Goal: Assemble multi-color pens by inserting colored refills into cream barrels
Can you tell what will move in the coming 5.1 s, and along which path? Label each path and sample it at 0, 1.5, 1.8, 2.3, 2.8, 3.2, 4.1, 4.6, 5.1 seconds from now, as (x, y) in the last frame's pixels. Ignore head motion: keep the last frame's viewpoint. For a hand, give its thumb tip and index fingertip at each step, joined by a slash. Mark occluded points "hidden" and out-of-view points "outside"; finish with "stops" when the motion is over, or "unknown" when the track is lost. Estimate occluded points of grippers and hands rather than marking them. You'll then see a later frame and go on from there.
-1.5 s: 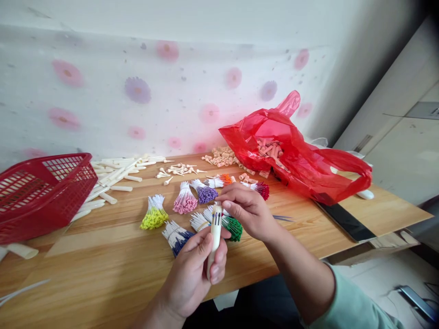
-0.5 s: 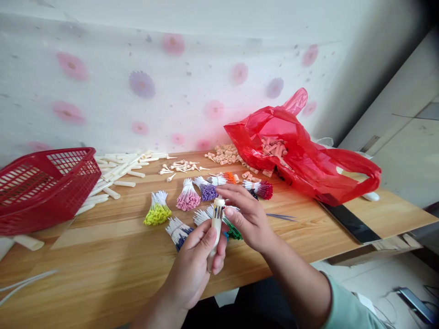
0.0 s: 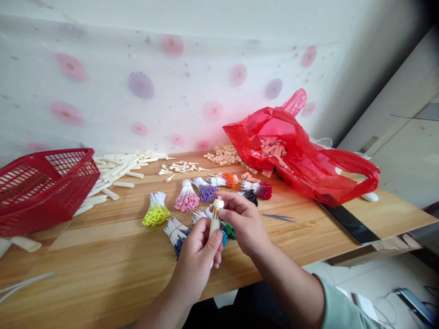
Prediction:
cream multi-color pen: (214, 230) (211, 229) (211, 230) (209, 233) (209, 234) (206, 232) (208, 229) (205, 240) (203, 241)
cream pen top cap: (218, 204) (216, 207) (214, 210) (211, 219) (211, 220) (206, 213) (209, 212) (204, 207) (203, 205)
left hand: (222, 226)/(221, 237) (222, 230)/(216, 233) (218, 235)/(218, 230) (210, 236)/(217, 231) (212, 238)/(216, 229) (205, 234)/(216, 239) (209, 231)/(215, 236) (203, 227)/(208, 249) (201, 226)/(208, 249)
right hand: (218, 212)/(216, 195) (219, 216)/(218, 205) (218, 220)/(217, 210) (220, 226)/(213, 229) (223, 228)/(216, 230) (219, 222)/(215, 222) (221, 221)/(214, 227) (215, 223)/(205, 220) (218, 221)/(208, 229)

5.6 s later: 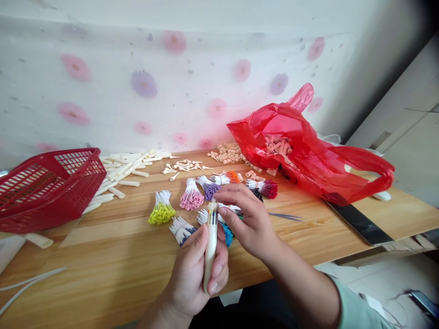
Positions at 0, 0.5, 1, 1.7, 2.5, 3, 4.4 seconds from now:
cream multi-color pen: (211, 243) (210, 241) (220, 234) (221, 211) (212, 203) (211, 202) (207, 211)
cream pen top cap: (213, 206) (210, 203) hidden hidden hidden hidden (207, 187)
left hand: (207, 225)/(223, 241) (207, 222)/(214, 244) (224, 230)/(226, 244) (225, 205)/(225, 218) (216, 206)/(216, 207) (219, 203)/(221, 202) (205, 195)/(215, 208)
right hand: (222, 208)/(211, 202) (221, 230)/(208, 225) (219, 212)/(231, 225) (221, 188)/(235, 202) (211, 188)/(224, 199) (209, 189)/(223, 203) (215, 196)/(208, 194)

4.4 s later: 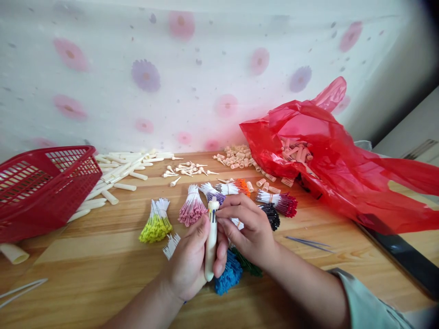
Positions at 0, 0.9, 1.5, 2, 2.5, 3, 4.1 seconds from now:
cream pen top cap: (213, 205) (212, 202) (210, 201) (209, 200) (213, 205) (217, 203) (223, 208)
left hand: (210, 215)/(222, 234) (209, 212)/(217, 235) (206, 210)/(220, 228) (205, 209)/(216, 236) (207, 212)/(223, 229) (215, 214)/(218, 231) (219, 219)/(219, 241)
right hand: (223, 219)/(214, 218) (223, 227)/(209, 218) (227, 218)/(213, 207) (222, 223)/(206, 217) (225, 210)/(215, 202) (226, 214)/(216, 210) (226, 219)/(227, 224)

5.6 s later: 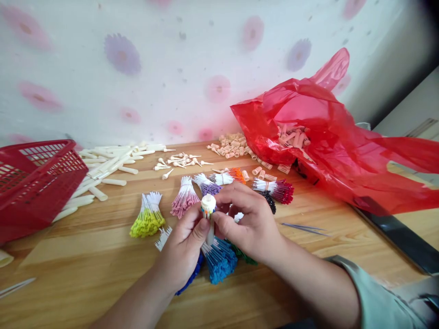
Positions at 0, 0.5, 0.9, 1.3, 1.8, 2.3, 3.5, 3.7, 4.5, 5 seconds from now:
cream multi-color pen: (209, 222) (207, 218) (211, 219) (208, 222) (207, 229) (207, 234) (197, 238) (198, 238) (203, 237) (210, 220)
cream pen top cap: (209, 202) (210, 207) (215, 208) (205, 197) (206, 197) (208, 196) (202, 199) (202, 199) (210, 202) hidden
left hand: (208, 216)/(215, 202) (213, 224)/(212, 207) (217, 224)/(218, 209) (207, 214)/(212, 219) (207, 215)/(210, 232) (210, 210)/(209, 225) (199, 214)/(203, 236) (202, 214)/(209, 235) (208, 216)/(215, 234) (213, 222)/(216, 217)
right hand: (216, 213)/(209, 209) (220, 213)/(214, 218) (225, 210)/(222, 219) (210, 213)/(219, 214) (216, 213)/(211, 211) (212, 213)/(209, 215) (214, 232)/(196, 223) (223, 212)/(211, 193) (212, 211)/(209, 195) (206, 211)/(225, 219)

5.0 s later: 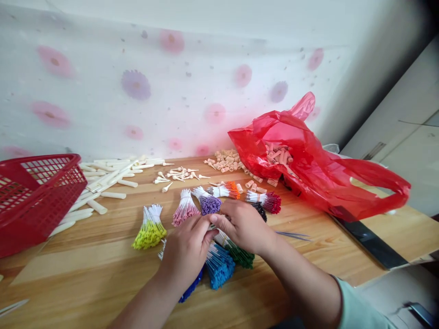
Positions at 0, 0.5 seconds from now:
right hand: (210, 219)/(225, 226) (210, 206)/(222, 227)

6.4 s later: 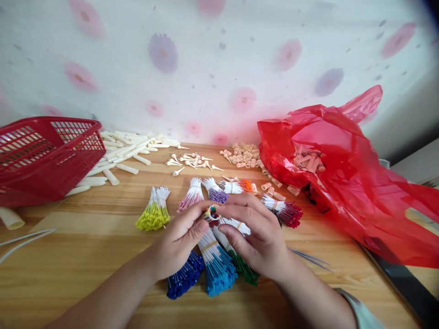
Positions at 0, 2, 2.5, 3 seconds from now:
cream multi-color pen: (212, 214) (210, 227) (208, 227) (205, 233)
left hand: (208, 221)/(220, 204) (205, 232)/(217, 220) (204, 232)/(216, 221) (201, 233)/(216, 225)

